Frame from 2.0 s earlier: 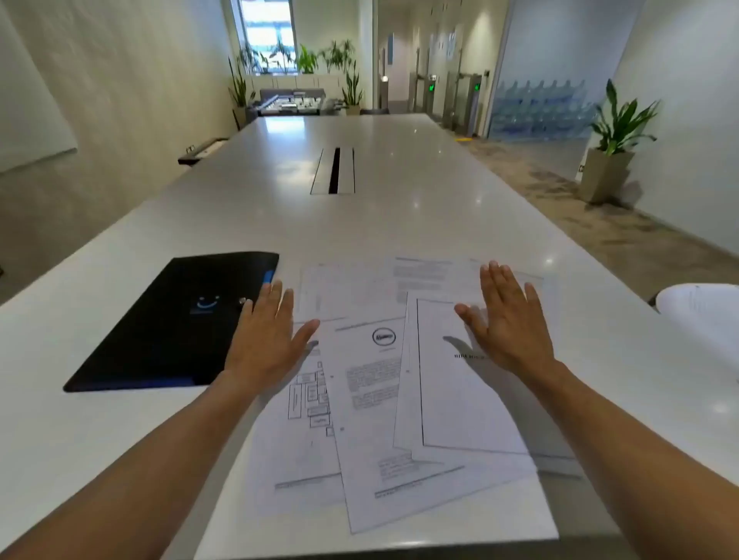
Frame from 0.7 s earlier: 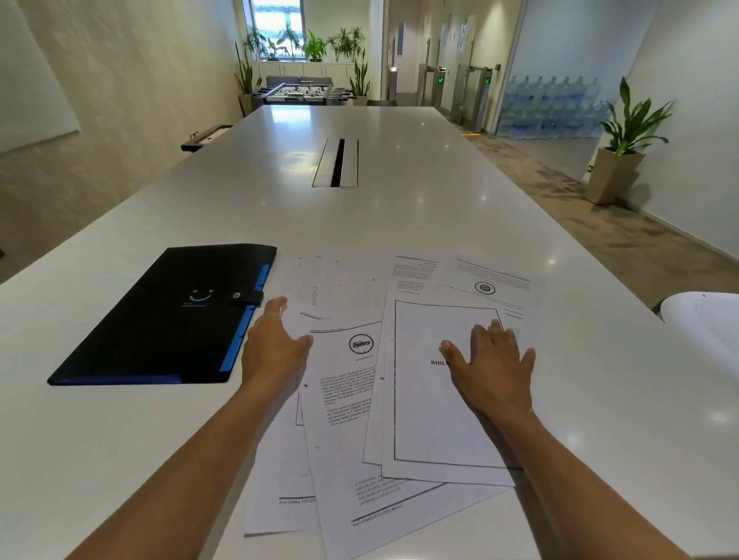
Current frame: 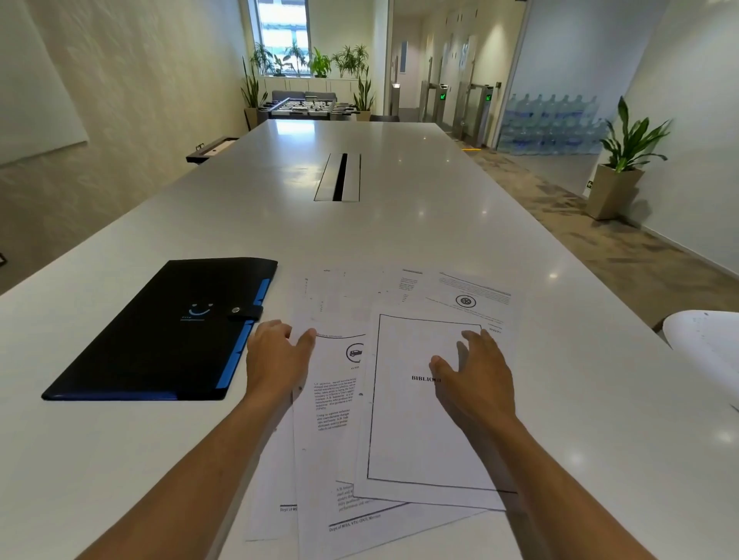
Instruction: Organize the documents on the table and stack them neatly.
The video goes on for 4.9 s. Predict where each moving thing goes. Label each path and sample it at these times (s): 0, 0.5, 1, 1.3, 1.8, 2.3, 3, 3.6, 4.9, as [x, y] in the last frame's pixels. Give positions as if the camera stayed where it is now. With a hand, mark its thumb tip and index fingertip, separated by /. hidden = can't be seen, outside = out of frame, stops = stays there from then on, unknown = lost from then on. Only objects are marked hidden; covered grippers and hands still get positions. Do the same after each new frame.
stack of white printed documents: [393, 395] [399, 390] [399, 358] [399, 287] [396, 276] [398, 272] [416, 328] [394, 324] [401, 244]
left hand: [310, 327]/[298, 337] [361, 333]/[348, 321] [364, 319]/[361, 295] [356, 247]/[349, 223] [366, 267]/[348, 239] [364, 274]/[342, 250] [325, 318]/[295, 298] [330, 314]/[297, 301] [350, 267]/[336, 226]
right hand: [437, 355]/[466, 331] [417, 359]/[444, 335] [428, 321]/[471, 303] [449, 273]/[454, 249] [430, 292]/[458, 257] [438, 300]/[446, 275] [487, 336]/[497, 324] [454, 337]/[458, 318] [459, 241]/[458, 229]

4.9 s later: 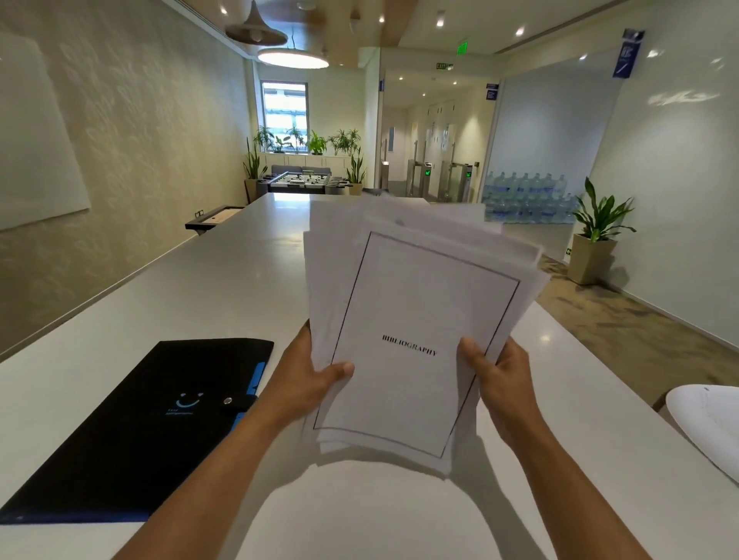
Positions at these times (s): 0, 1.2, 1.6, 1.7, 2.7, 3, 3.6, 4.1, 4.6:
stack of white printed documents: [406, 341] [404, 363] [401, 345] [397, 362] [407, 362] [406, 364] [413, 334] [416, 355] [394, 407]
left hand: [354, 362]/[341, 321] [364, 347]/[334, 311] [348, 338]/[340, 310] [350, 354]/[340, 324] [370, 357]/[365, 338] [361, 352]/[361, 342] [362, 333]/[354, 325] [354, 354]/[335, 341] [330, 374]/[322, 353]
right hand: [464, 337]/[461, 323] [449, 373]/[465, 342] [448, 363]/[463, 329] [446, 380]/[465, 344] [437, 405]/[440, 380] [440, 409]/[442, 384] [452, 418]/[459, 398] [469, 420]/[475, 390] [471, 421]/[466, 401]

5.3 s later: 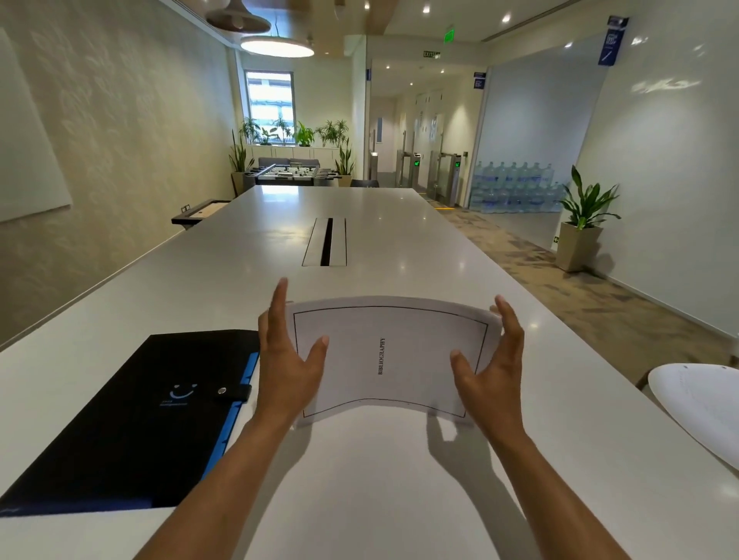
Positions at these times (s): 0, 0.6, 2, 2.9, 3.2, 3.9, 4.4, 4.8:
stack of white printed documents: [383, 357] [383, 356] [368, 313] [378, 343] [377, 344] [370, 357] [360, 398] [358, 397]
left hand: [326, 336]/[283, 280] [313, 330]/[283, 296] [337, 324]/[309, 319] [338, 322]/[338, 307] [343, 363]/[337, 349] [330, 375]/[311, 349] [323, 408]/[302, 373] [264, 381]/[254, 367]
right hand: [455, 353]/[498, 299] [473, 340]/[501, 300] [416, 388]/[420, 368] [428, 342]/[435, 324] [424, 377]/[426, 357] [420, 400]/[421, 378] [416, 422]/[420, 409] [377, 391]/[383, 371]

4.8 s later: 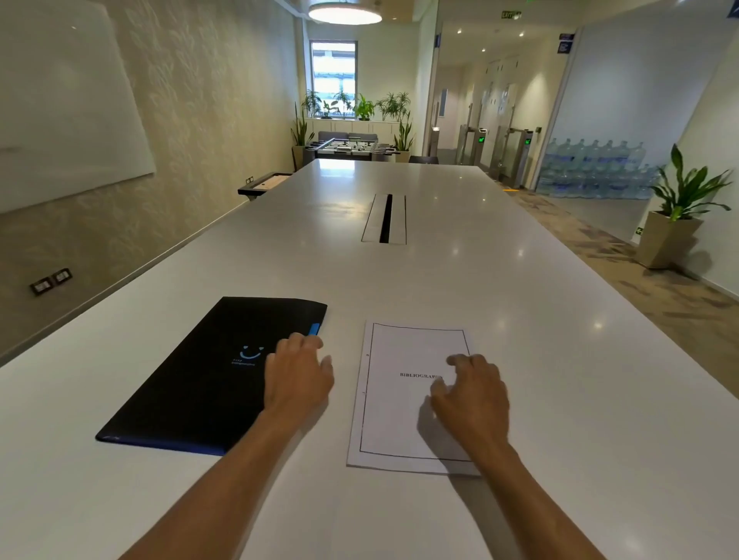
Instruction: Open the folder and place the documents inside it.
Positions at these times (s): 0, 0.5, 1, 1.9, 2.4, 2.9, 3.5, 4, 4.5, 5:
black and blue smiley folder: [227, 367] [223, 369] [220, 368] [216, 367] [244, 351] [264, 359] [268, 373] [268, 376] [263, 377] [261, 379]
left hand: [329, 353]/[320, 338] [269, 370]/[266, 350] [272, 373]/[268, 350] [299, 371]/[305, 342] [300, 331]/[258, 286] [271, 329]/[266, 297] [321, 362]/[317, 365] [371, 407]/[331, 391] [366, 407]/[327, 387] [367, 405]/[324, 393]
right hand: [443, 378]/[449, 358] [292, 367]/[295, 362] [279, 360]/[289, 359] [328, 353]/[329, 345] [337, 325]/[335, 317] [352, 332]/[351, 321] [425, 362]/[443, 344] [457, 382]/[490, 376] [459, 383]/[478, 387] [473, 388]/[467, 375]

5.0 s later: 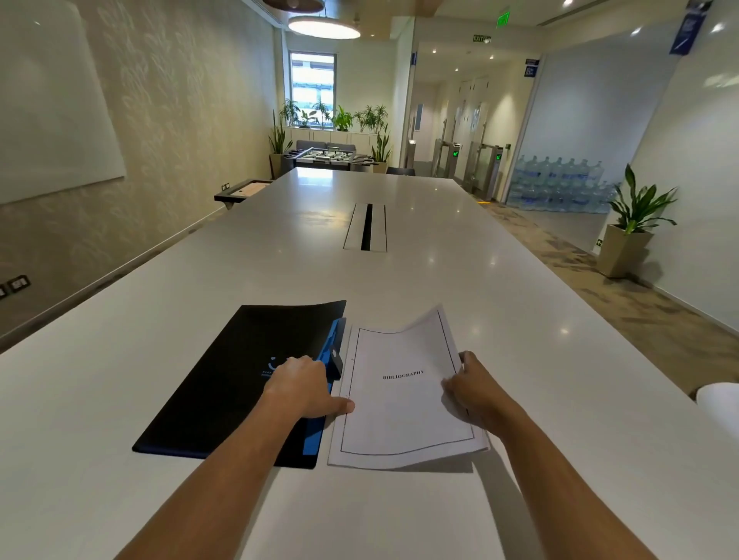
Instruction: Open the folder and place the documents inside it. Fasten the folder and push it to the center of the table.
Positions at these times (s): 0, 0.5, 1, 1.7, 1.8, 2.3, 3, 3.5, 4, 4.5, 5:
stack of white printed documents: [403, 381] [396, 343] [377, 371] [404, 423] [404, 423] hidden hidden hidden hidden hidden hidden
black and blue smiley folder: [254, 376] [256, 372] [298, 380] [333, 394] [334, 393] [341, 394] [339, 393] [341, 393] [353, 392] [363, 349] [349, 286]
left hand: [353, 402]/[311, 393] [310, 369]/[308, 368] [355, 372]/[351, 372] [399, 378]/[404, 349] [404, 384]/[409, 348] [380, 390]/[382, 365] [391, 392]/[394, 377] [346, 383]/[334, 363] [315, 379]/[284, 361] [314, 350]/[306, 331] [305, 298]/[300, 284]
right hand: [451, 384]/[446, 371] [440, 347]/[443, 324] [386, 372]/[394, 341] [406, 362]/[420, 350] [419, 368]/[432, 346] [394, 394]/[397, 372] [392, 392]/[392, 375] [400, 409]/[419, 401] [404, 404]/[421, 414] [411, 378]/[427, 352] [383, 312]/[401, 294]

